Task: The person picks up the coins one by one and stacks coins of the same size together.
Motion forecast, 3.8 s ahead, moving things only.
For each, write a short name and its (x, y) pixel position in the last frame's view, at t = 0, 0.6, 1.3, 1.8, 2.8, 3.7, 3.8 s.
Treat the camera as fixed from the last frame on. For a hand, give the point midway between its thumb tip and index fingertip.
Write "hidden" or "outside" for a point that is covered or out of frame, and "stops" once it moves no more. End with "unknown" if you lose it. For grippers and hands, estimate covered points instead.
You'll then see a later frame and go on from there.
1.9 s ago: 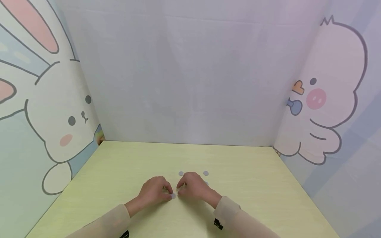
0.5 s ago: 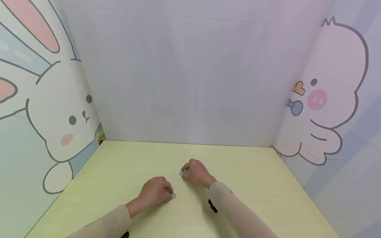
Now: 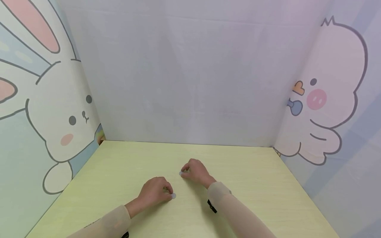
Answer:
small silver coin: (181, 173) (181, 173) (182, 176) (180, 183) (174, 194) stops
right hand: (181, 175) (180, 175) (183, 178) (181, 185) (174, 197) stops

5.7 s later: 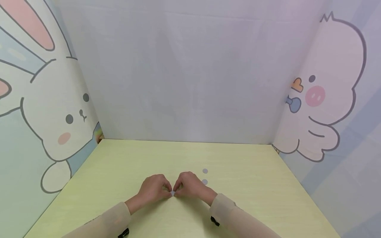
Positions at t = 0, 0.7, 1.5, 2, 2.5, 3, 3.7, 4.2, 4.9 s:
large silver coin: (205, 182) (205, 182) (205, 182) (205, 182) (204, 181) (204, 183) (204, 184) (204, 188) (203, 191)
right hand: (174, 196) (181, 189) (207, 180) (208, 184) (207, 185) (207, 186) (206, 187) (206, 191) (206, 194)

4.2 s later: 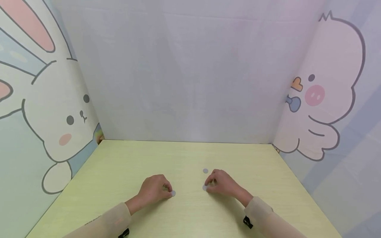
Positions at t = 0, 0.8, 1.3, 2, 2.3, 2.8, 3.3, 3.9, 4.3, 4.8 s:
left hand: (171, 197) (171, 198) (171, 198) (171, 197) (171, 197) (175, 194) (190, 194) (200, 194) stops

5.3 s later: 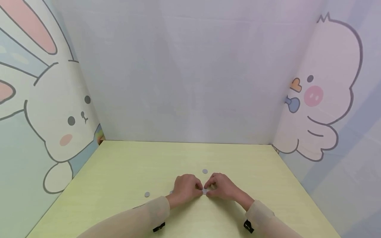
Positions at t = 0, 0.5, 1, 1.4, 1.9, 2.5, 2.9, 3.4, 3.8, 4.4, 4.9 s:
large silver coin: (205, 171) (205, 171) (205, 171) (205, 171) (205, 171) (205, 171) (204, 173) (205, 174) (206, 179) (206, 186) (205, 190)
right hand: (206, 194) (210, 188) (209, 178) (207, 174) (205, 174) (205, 174) (205, 175) (206, 176) (208, 181) (208, 190) (207, 193)

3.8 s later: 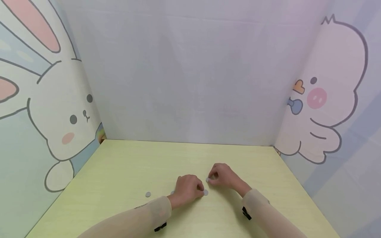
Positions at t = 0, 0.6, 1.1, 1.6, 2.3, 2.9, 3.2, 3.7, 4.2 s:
large silver coin: (208, 180) (208, 187) (207, 190) stops
right hand: (209, 182) (209, 190) (208, 194) stops

